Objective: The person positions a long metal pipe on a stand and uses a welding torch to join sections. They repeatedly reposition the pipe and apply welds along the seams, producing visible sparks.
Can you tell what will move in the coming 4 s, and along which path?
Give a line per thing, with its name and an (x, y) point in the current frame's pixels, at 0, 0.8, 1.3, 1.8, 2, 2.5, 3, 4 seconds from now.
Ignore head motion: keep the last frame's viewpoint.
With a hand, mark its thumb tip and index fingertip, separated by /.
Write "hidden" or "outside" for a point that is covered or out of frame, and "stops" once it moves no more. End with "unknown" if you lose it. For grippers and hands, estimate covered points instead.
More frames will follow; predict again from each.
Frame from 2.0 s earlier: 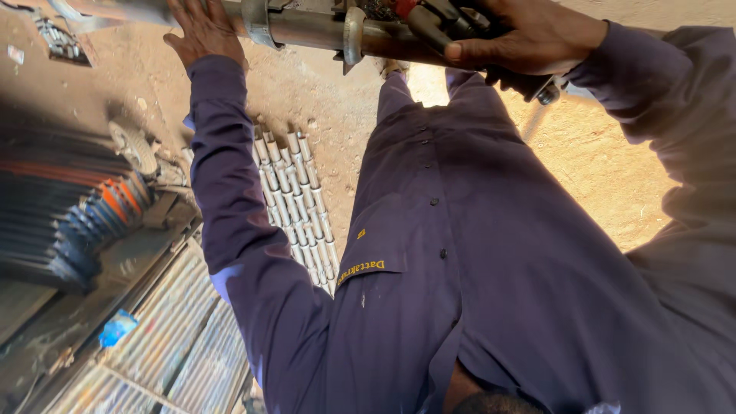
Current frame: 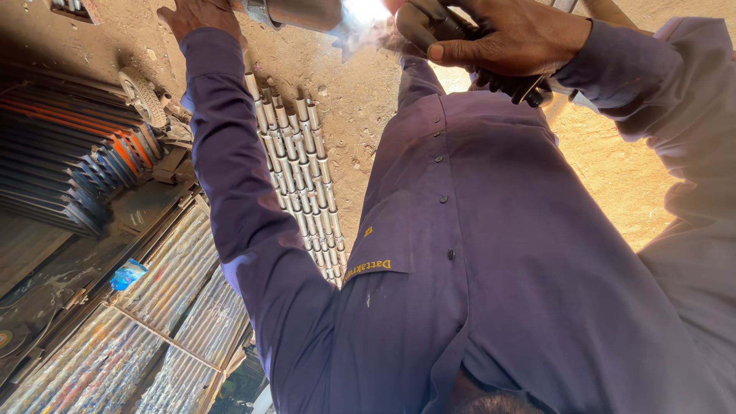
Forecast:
red and black electrode holder: (449, 37) (474, 95) (507, 140) (501, 168) (481, 170) (453, 145) (474, 165) (427, 203)
long metal pipe with collars: hidden (365, 137) (261, 261) stops
right hand: (435, 65)/(428, 27) (454, 139)/(495, 56) (479, 172)/(515, 131) (480, 199)/(503, 162) (462, 192)/(486, 162) (436, 172)/(459, 147) (450, 176)/(481, 169) (409, 224)/(426, 192)

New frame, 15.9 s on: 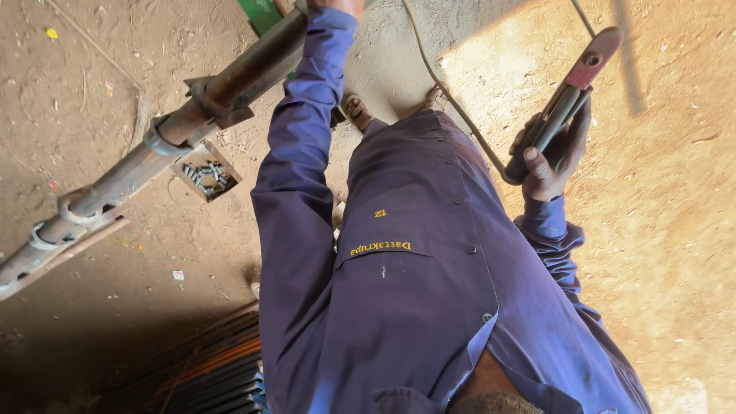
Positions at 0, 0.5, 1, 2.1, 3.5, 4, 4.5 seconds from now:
red and black electrode holder: (563, 103) (573, 111) (527, 170) (441, 123) (351, 185) (345, 181) (345, 176)
long metal pipe with collars: (190, 121) (181, 129) (171, 138) (166, 125) (151, 144) stops
thin welding electrode rod: (582, 16) (585, 23) (548, 93) hidden (365, 115) (357, 113) (357, 108)
right hand: (527, 148)/(584, 93) (536, 154)/(591, 101) (477, 205)/(547, 170) (409, 133)/(469, 114) (316, 203)/(377, 189) (312, 199)/(369, 187) (312, 195)/(371, 181)

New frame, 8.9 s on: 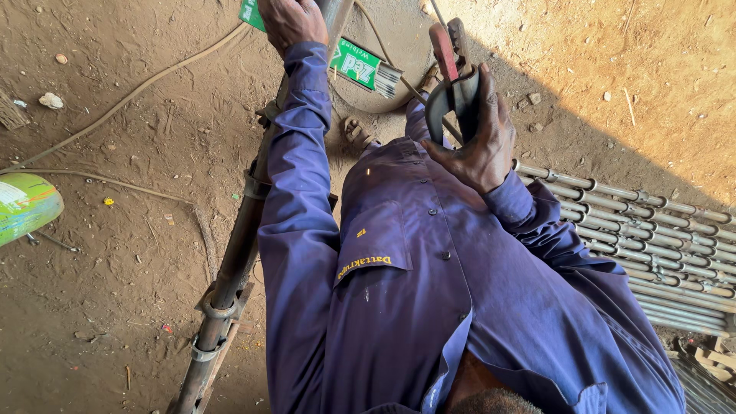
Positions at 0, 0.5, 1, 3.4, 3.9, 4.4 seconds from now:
red and black electrode holder: (453, 90) (453, 89) (452, 89) (621, 18) (536, 46) (522, 78)
long metal pipe with collars: (250, 213) (249, 213) (249, 213) hidden (249, 246) hidden
thin welding electrode rod: (437, 12) (437, 11) (436, 11) outside (437, 41) (434, 57)
right hand: (426, 141)/(490, 64) (424, 142)/(487, 66) (424, 142)/(467, 73) (605, 74)/outside (549, 94)/(545, 19) (533, 130)/(532, 57)

